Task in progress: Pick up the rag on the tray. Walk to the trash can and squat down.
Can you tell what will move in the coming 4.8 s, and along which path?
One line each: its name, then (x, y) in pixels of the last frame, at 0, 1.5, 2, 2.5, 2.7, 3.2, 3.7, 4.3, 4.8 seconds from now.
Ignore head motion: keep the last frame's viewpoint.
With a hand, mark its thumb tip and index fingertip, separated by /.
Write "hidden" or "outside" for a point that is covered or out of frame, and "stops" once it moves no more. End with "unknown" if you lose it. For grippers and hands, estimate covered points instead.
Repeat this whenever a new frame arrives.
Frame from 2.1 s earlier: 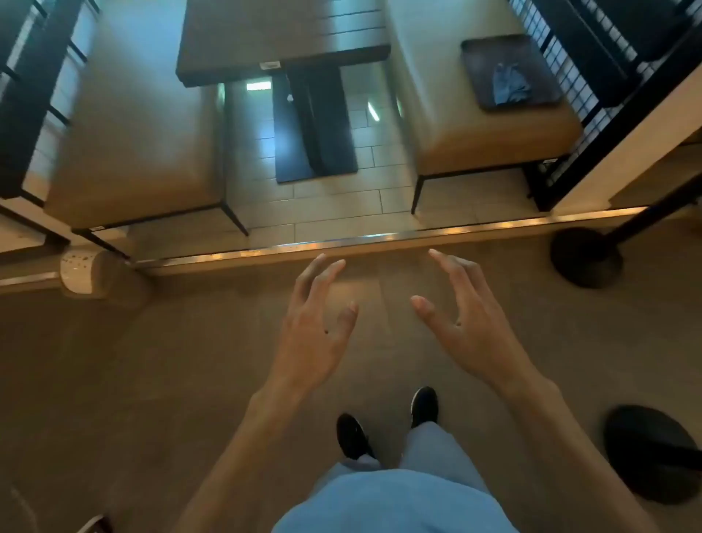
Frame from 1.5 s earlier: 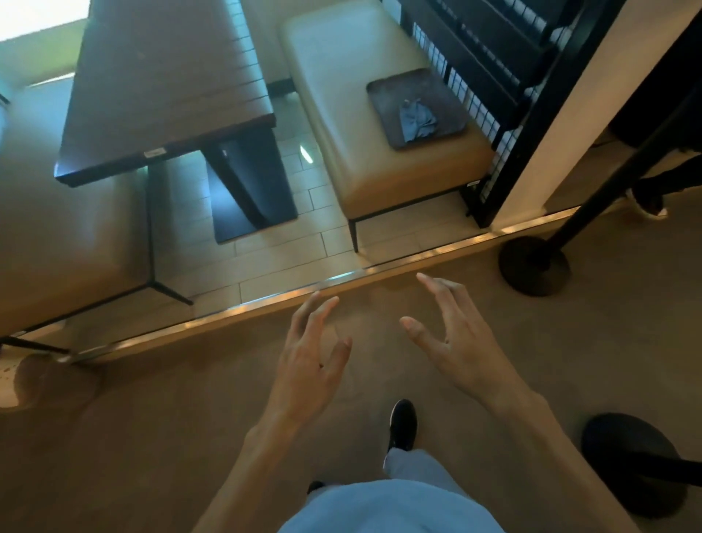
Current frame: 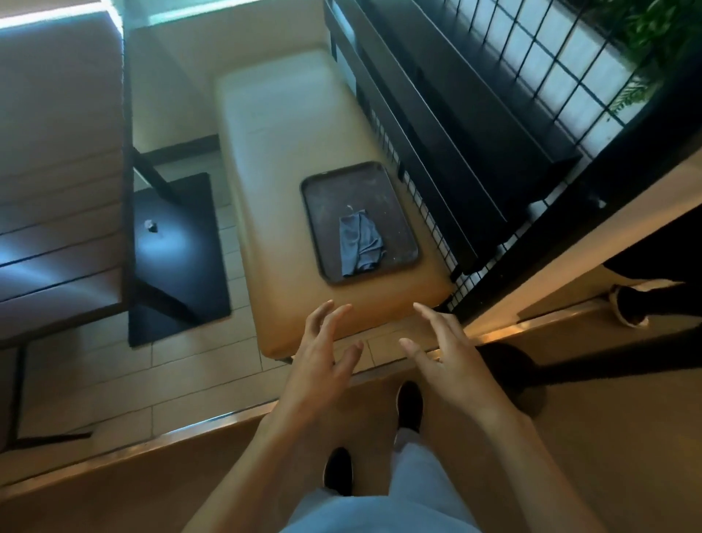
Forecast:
blue rag: (359, 243) (361, 250) (363, 256) (367, 228) (369, 216) (386, 218) (342, 242) (176, 376) outside
left hand: (361, 341)/(350, 303) (352, 215)/(349, 209) (352, 220)/(350, 219) (361, 218)/(358, 214) (365, 207)/(360, 202) (374, 187)/(366, 181) (326, 234)/(324, 225) (113, 385)/(119, 373) outside
right hand: (404, 339)/(417, 300) (358, 212)/(358, 204) (361, 222)/(360, 219) (372, 215)/(371, 211) (376, 206)/(376, 200) (392, 182)/(387, 173) (345, 215)/(338, 201) (144, 352)/(138, 349) outside

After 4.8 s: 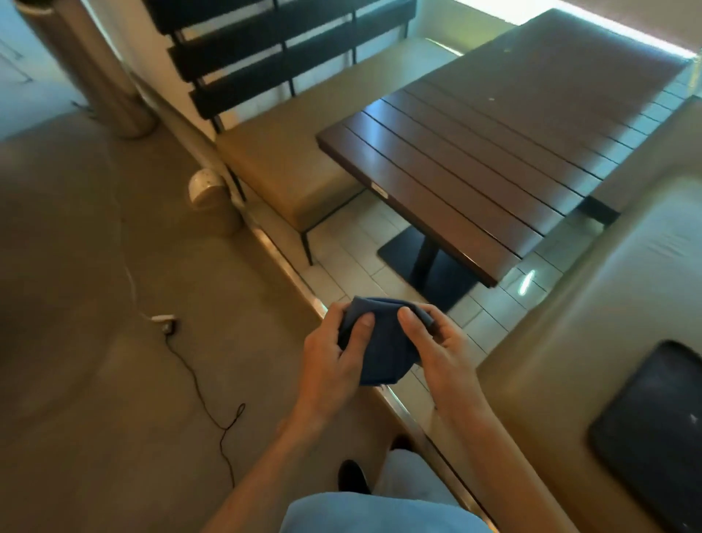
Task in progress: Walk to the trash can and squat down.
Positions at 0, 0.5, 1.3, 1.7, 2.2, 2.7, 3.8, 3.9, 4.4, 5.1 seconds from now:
blue rag: (383, 340) (291, 238) (191, 138) (127, 98) (113, 71) (113, 31) (104, 23) (98, 28) (62, 58) (48, 55)
left hand: (370, 313)/(370, 304) (274, 220)/(277, 217) (173, 126)/(178, 127) (112, 86)/(119, 91) (98, 56)/(105, 63) (104, 22)/(107, 28) (100, 4)/(112, 13) (96, 10)/(108, 19) (61, 43)/(72, 50) (43, 49)/(61, 57)
right hand: (404, 316)/(393, 311) (302, 216)/(297, 216) (195, 117)/(193, 127) (131, 78)/(134, 90) (121, 59)/(120, 65) (117, 14)/(123, 29) (117, 19)/(122, 24) (111, 25)/(115, 29) (78, 56)/(84, 60) (56, 48)/(65, 54)

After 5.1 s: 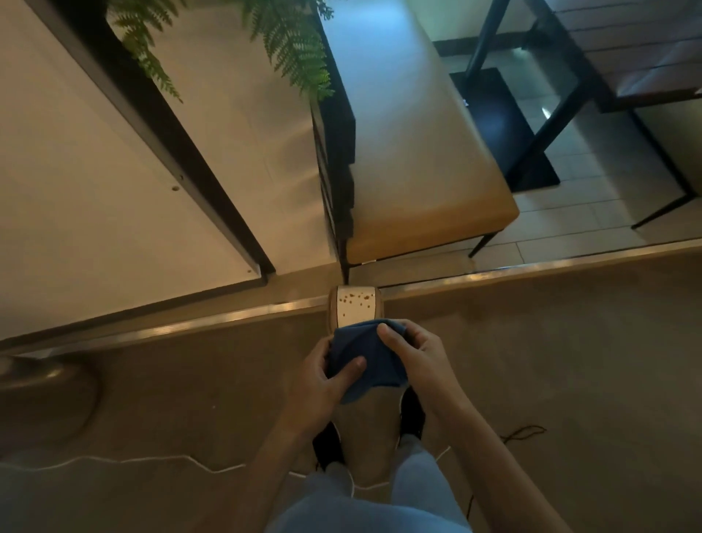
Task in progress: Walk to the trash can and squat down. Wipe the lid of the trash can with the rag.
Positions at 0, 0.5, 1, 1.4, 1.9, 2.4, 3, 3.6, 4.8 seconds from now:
blue rag: (370, 356) (347, 361) (373, 342) (363, 331) (352, 331) (352, 333) (329, 308) (334, 300) (336, 302)
left hand: (367, 357)/(356, 341) (339, 348)/(335, 344) (365, 331)/(362, 327) (355, 317)/(354, 314) (347, 318)/(346, 317) (345, 322)/(346, 318) (325, 299)/(324, 296) (337, 302)/(331, 293) (335, 304)/(333, 294)
right hand: (383, 328)/(375, 325) (360, 333)/(353, 331) (380, 317)/(372, 318) (368, 309)/(363, 310) (355, 311)/(351, 312) (355, 313)/(352, 312) (366, 289)/(364, 285) stops

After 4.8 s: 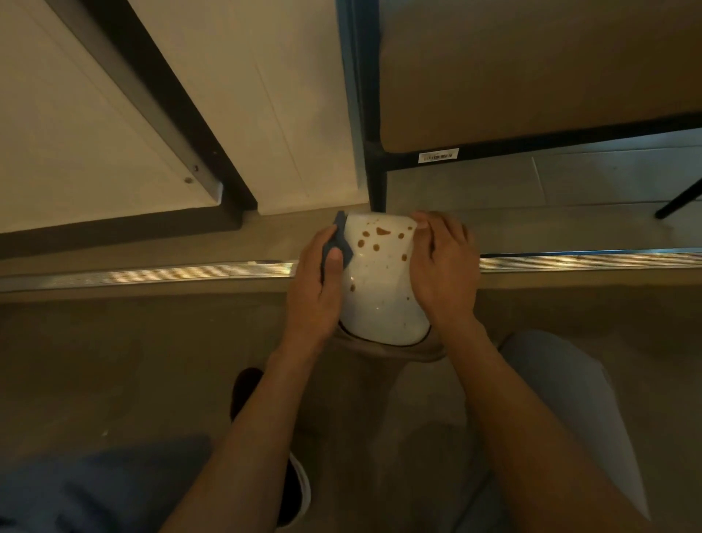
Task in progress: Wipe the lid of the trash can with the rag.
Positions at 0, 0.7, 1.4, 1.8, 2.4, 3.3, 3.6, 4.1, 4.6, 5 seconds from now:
blue rag: (339, 245) (341, 237) (339, 274) (341, 311) (345, 300) (336, 284) (340, 260) (342, 283) (335, 278) (335, 300)
left hand: (335, 249)/(333, 227) (337, 236)/(338, 219) (344, 288)/(332, 255) (363, 338)/(346, 301) (366, 321)/(347, 285) (357, 200)/(363, 197) (343, 261)/(332, 232) (339, 229)/(331, 212) (335, 211)/(339, 213) (343, 307)/(327, 278)

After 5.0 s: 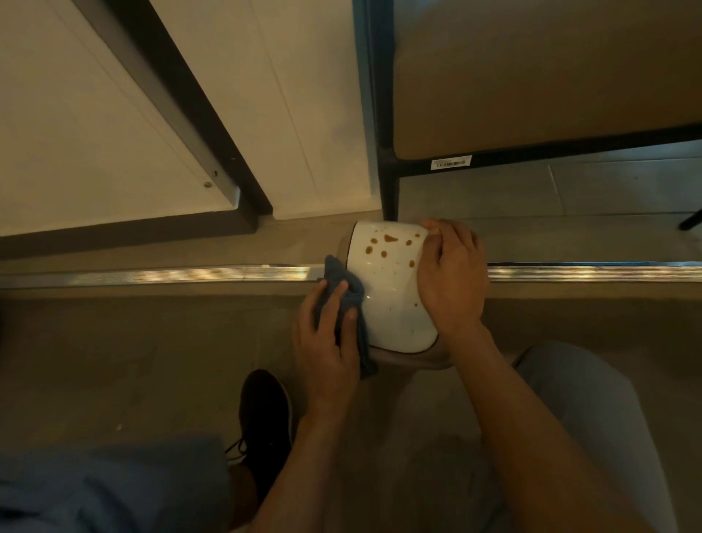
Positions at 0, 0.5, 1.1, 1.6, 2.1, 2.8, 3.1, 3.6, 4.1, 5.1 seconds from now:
blue rag: (344, 302) (350, 308) (362, 289) (353, 304) (348, 273) (352, 278) (351, 291) (351, 300) (362, 284) (367, 292)
left hand: (351, 309)/(337, 281) (353, 306)/(342, 284) (381, 311)/(372, 287) (363, 320)/(356, 291) (353, 206)/(358, 210) (362, 207)/(367, 208) (337, 242)/(342, 240) (342, 266)/(340, 253) (356, 256)/(345, 237) (361, 236)/(342, 221)

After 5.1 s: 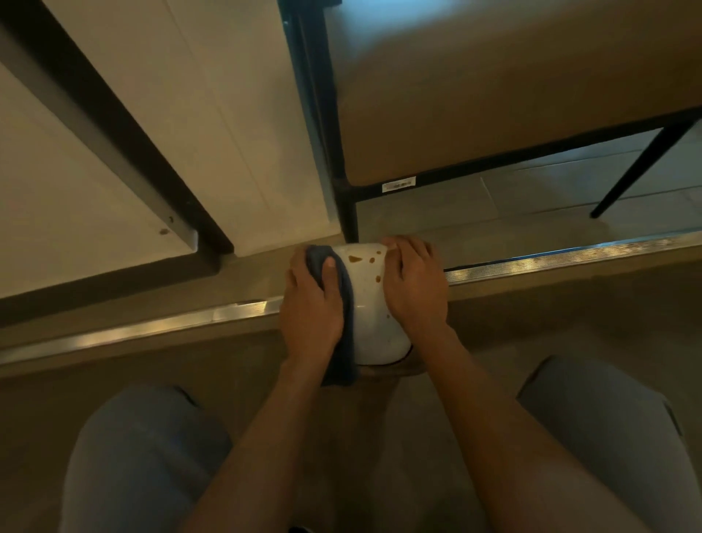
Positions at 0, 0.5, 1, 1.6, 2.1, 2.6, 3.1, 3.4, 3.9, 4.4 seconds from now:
blue rag: (343, 313) (332, 297) (329, 308) (324, 294) (320, 283) (353, 261) (357, 262) (345, 254) (322, 295) (340, 294)
left hand: (330, 261)/(309, 250) (322, 235)/(329, 246) (312, 261)/(316, 248) (330, 241)/(340, 242) (349, 232)/(361, 236) (364, 237)/(366, 234) (358, 249)/(363, 241) (341, 232)/(347, 242) (346, 348)/(342, 306) (344, 230)/(342, 236)

